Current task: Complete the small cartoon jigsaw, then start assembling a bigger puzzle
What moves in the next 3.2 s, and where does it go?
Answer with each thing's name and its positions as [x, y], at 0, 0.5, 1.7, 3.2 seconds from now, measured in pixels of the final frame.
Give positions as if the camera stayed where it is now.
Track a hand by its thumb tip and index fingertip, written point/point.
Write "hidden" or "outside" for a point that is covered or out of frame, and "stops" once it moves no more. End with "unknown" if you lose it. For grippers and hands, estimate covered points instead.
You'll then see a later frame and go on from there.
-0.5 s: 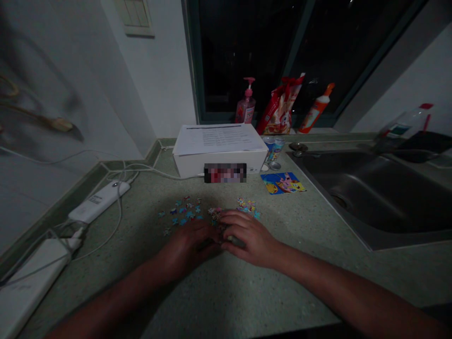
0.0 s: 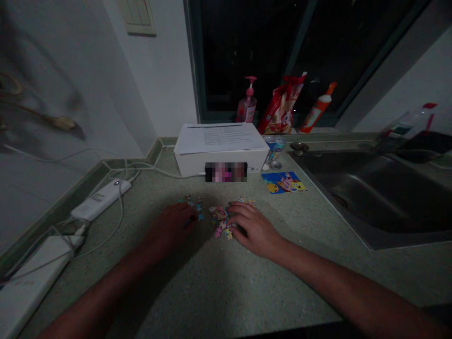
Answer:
left hand: [192, 219]/[196, 222] [193, 226]/[196, 230] [201, 228]/[202, 230] [204, 228]/[205, 233]
right hand: [233, 227]/[227, 226] [234, 235]/[226, 229] [232, 235]/[228, 228] [247, 216]/[241, 214]

